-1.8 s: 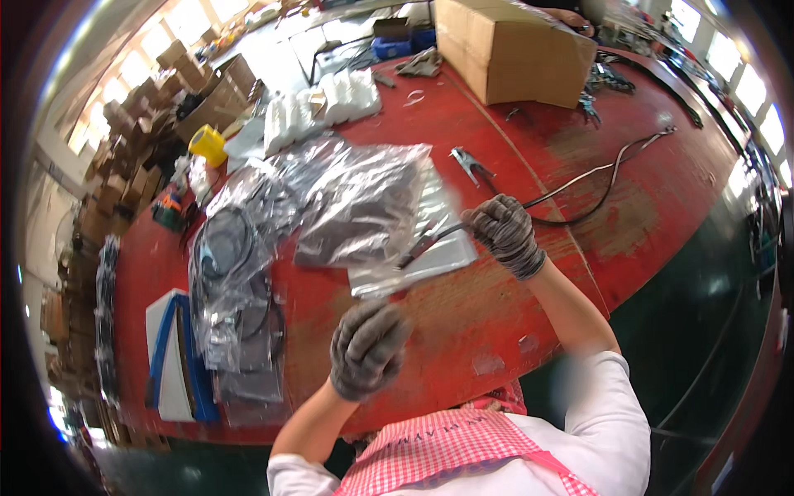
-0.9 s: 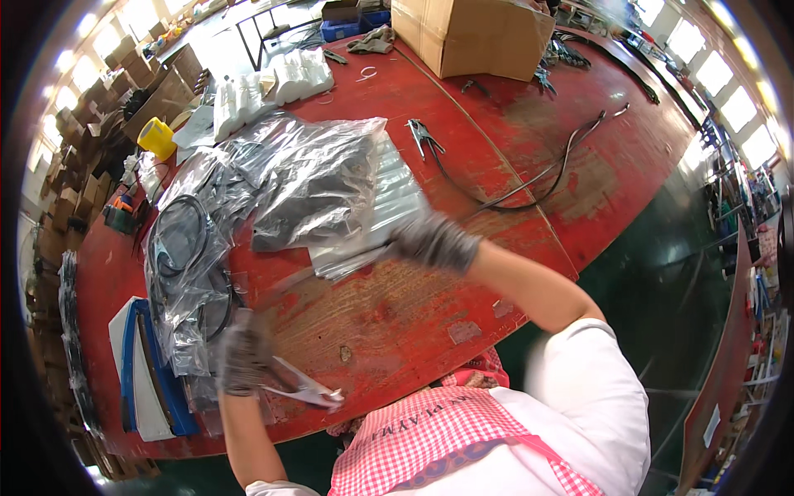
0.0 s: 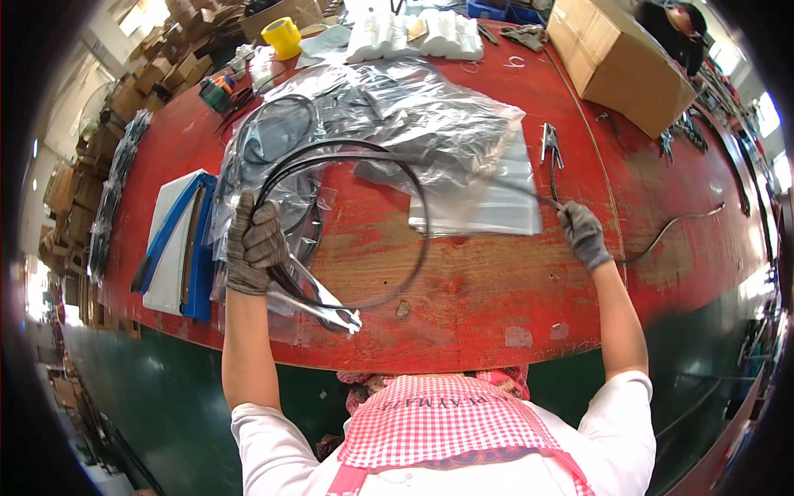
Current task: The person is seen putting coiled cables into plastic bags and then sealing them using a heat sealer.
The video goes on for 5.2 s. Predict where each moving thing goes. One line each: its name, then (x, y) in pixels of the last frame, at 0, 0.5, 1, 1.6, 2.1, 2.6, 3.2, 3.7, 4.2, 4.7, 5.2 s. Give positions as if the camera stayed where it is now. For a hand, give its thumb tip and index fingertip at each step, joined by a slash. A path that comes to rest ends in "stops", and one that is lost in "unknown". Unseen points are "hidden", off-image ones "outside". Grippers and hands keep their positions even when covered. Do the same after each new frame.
black cable with metal clamp: (345, 217) (452, 307) (434, 315) (423, 301) (430, 297) (438, 309) (443, 315) (451, 323) (441, 320) stops
clear plastic bag: hidden hidden hidden hidden hidden (474, 209) (468, 202) (471, 184) (454, 212) (468, 227) (473, 274)
left hand: (251, 188)/(259, 219) (464, 368)/(471, 349) (436, 381)/(449, 370) (398, 336)/(372, 301) (439, 316)/(430, 283) (434, 313)/(412, 274) (447, 312)/(429, 273) (451, 300)/(435, 270) (416, 239)/(409, 232) (418, 229)/(422, 219) (401, 315)/(400, 309)
right hand: (555, 215)/(559, 215) (429, 339)/(422, 340) (496, 296)/(503, 281) (472, 280)/(469, 265) (467, 275)/(468, 259) (477, 261)/(477, 251) (469, 218)/(474, 207) (469, 180)/(474, 180) (460, 213)/(469, 215) (505, 244)/(493, 225) (511, 340)/(498, 312)

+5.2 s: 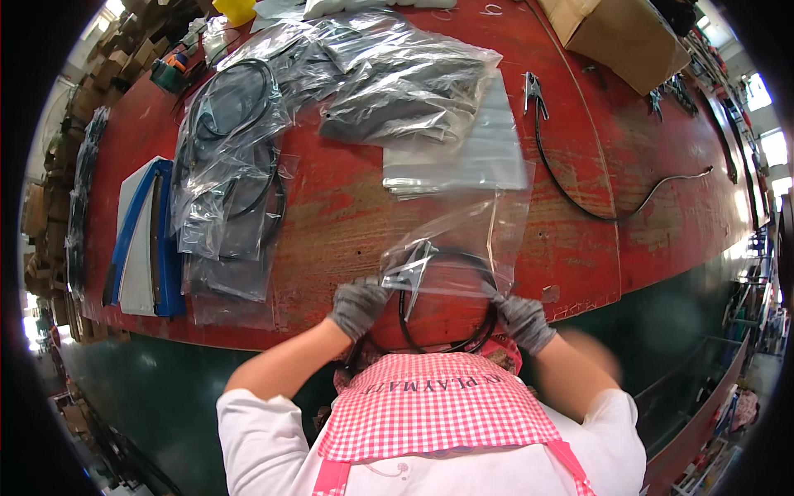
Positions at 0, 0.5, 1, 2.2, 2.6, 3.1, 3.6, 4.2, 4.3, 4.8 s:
black cable with metal clamp: (440, 301) (440, 301) (368, 301) (416, 227) (409, 214) (296, 225) (230, 105) (234, 114) stops
black cable with metal clamp: (591, 215) (591, 215) (591, 215) (591, 215) (591, 215) (591, 215) (591, 215) (601, 215) (597, 206) (529, 197)
clear plastic bag: (457, 236) (422, 273) (385, 284) (420, 228) (410, 213) (287, 204) (230, 108) (234, 117) stops
left hand: (381, 284)/(379, 277) (364, 343)/(356, 324) (353, 372)/(345, 356) (352, 262)/(332, 261) (320, 243)/(313, 239) (164, 183)/(162, 184) (218, 175)/(217, 175) outside outside (434, 203)/(451, 155)
right hand: (501, 304)/(485, 276) (476, 344)/(454, 329) (468, 345)/(447, 339) (456, 316)/(435, 305) (484, 252)/(462, 243) (362, 41)/(351, 56) (404, 142)/(399, 132) (537, 168)/(543, 172) (538, 162)/(537, 173) (526, 191)/(529, 179)

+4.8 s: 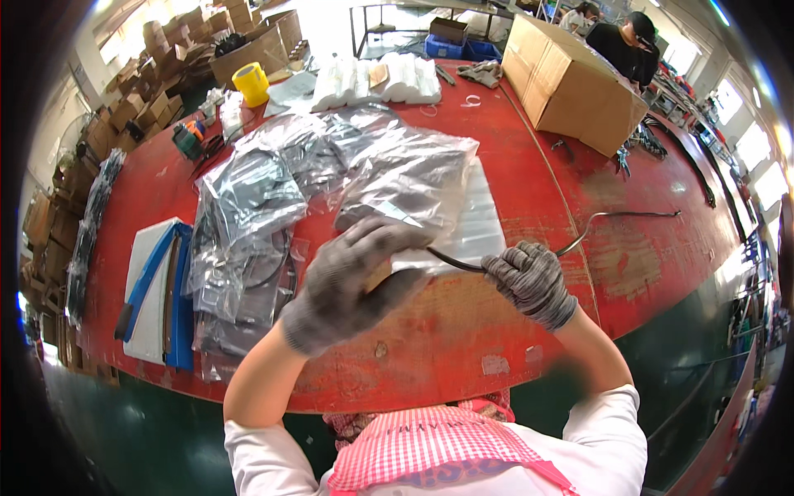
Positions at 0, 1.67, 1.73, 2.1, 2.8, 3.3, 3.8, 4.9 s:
black cable with metal clamp: (486, 269) (370, 335) (343, 323) (383, 312) (407, 353) (390, 350) (409, 344) (420, 355)
clear plastic bag: (462, 229) (462, 229) (462, 229) (462, 229) (462, 229) (462, 229) (462, 229) (421, 259)
left hand: (417, 279)/(427, 246) (298, 293)/(306, 324) (239, 282)/(251, 311) (417, 360)/(416, 343) (418, 412)/(423, 402) (379, 377)/(346, 347) (404, 344)/(380, 312) (412, 274)/(413, 280)
right hand: (492, 265)/(494, 256) (467, 275)/(479, 268) (505, 258)/(509, 259) (418, 366)/(420, 371) (462, 321)/(465, 308) (436, 330)/(425, 310) (440, 330)/(431, 314) (420, 256)/(425, 257)

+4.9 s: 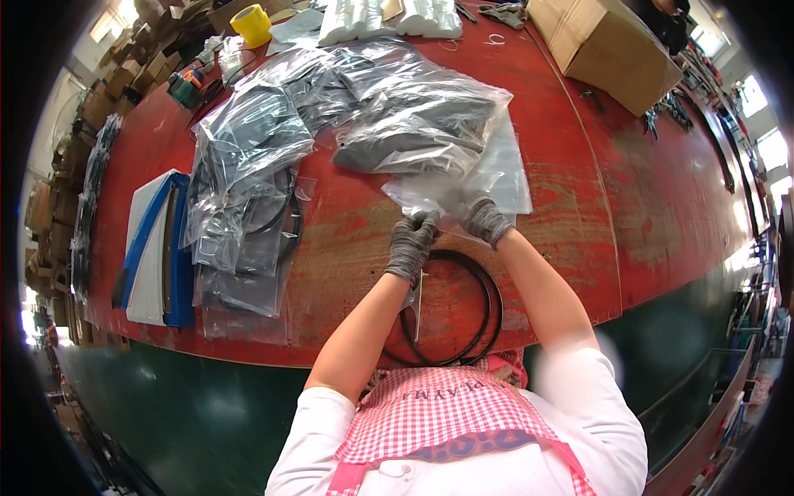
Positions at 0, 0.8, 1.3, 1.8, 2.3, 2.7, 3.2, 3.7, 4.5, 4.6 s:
black cable with metal clamp: (447, 308) (447, 308) (447, 308) (447, 308) (328, 298) (311, 231) (369, 268) (369, 265) (349, 274) (325, 271)
clear plastic bag: (447, 198) (463, 188) (458, 261) (411, 288) (336, 294) (304, 222) (381, 278) (380, 278) (329, 280) (286, 280)
left hand: (435, 215)/(436, 221) (404, 221)/(421, 201) (390, 309)/(387, 305) (360, 357)/(352, 349) (221, 347)/(220, 330) (192, 297)/(194, 291) (415, 363)/(412, 352) (345, 345)/(332, 326) (370, 345)/(358, 327) (366, 343)/(354, 325)
right hand: (446, 196)/(450, 198) (502, 229)/(493, 207) (505, 320)/(491, 295) (471, 351)/(453, 335) (477, 227)/(441, 183) (387, 110)/(369, 119) (468, 303)/(461, 303) (406, 356)/(400, 368) (383, 338)/(396, 350) (344, 329)/(362, 344)

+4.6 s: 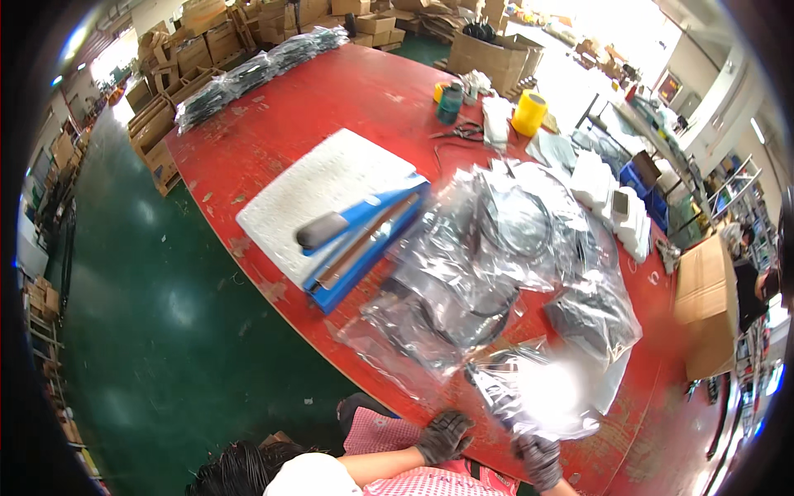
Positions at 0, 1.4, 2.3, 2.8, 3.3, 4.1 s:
black cable with metal clamp: (527, 391) (334, 214) (346, 219) (339, 201) (341, 200) (346, 212)
clear plastic bag: (533, 393) (343, 225) (350, 225) (343, 210) (345, 207) (350, 218)
blue heat sealer: (367, 238) (367, 238) (382, 232) (377, 227) (377, 220) (379, 208)
left hand: (469, 436)/(472, 419) (318, 190)/(315, 195) (331, 191)/(331, 195) (285, 219)/(298, 227) (304, 204)/(312, 210) (315, 212)/(319, 214)
right hand: (521, 435)/(515, 447) (356, 289)/(352, 306) (337, 278)/(359, 265) (333, 278)/(356, 265) (334, 276)/(354, 262) (333, 275)/(353, 259)

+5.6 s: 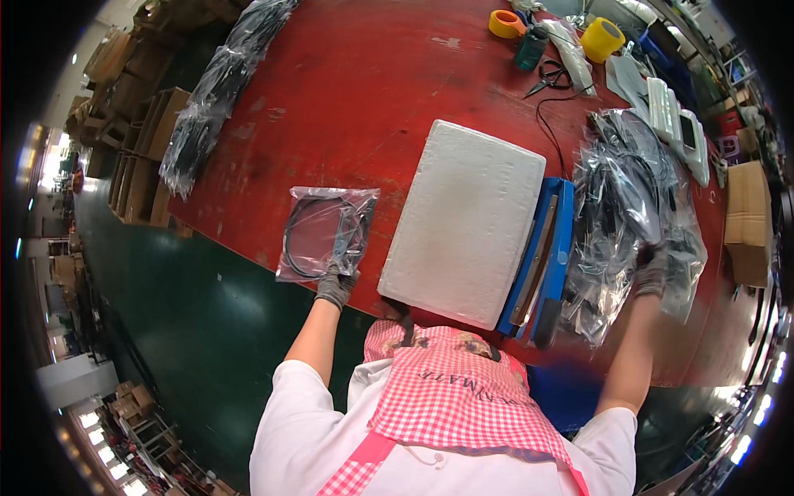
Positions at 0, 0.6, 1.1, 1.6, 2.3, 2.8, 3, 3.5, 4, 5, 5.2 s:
black cable with metal clamp: (633, 192) (473, 288) (480, 244) (475, 234) (477, 234) (484, 228) (486, 229) (491, 226) (486, 196) (326, 233) (327, 233)
clear plastic bag: (633, 198) (484, 293) (489, 251) (483, 239) (482, 237) (487, 230) (490, 231) (495, 229) (488, 207) (326, 240) (326, 238)
bagged coiled black cable: hidden (630, 193) (630, 193) (630, 193) (630, 193) (630, 193) (630, 193) (630, 193) (624, 193) (645, 220) (559, 283)
left hand: (335, 254)/(344, 256) (413, 253)/(428, 248) (433, 234)/(436, 223) (432, 227)/(434, 217) (444, 283)/(444, 285) (465, 254)/(465, 270) (467, 256)/(463, 271) (465, 246)/(470, 261) (458, 217)/(463, 229) (322, 215)/(317, 212) (406, 231)/(440, 258)
right hand: (660, 240)/(654, 240) (541, 357)/(539, 360) (538, 330)/(534, 337) (528, 316)/(555, 292) (514, 317)/(531, 296) (513, 316)/(531, 295) (513, 317)/(530, 296) (518, 316)/(533, 295) (601, 235)/(605, 233) (746, 212)/(734, 220) (650, 318)/(629, 321)

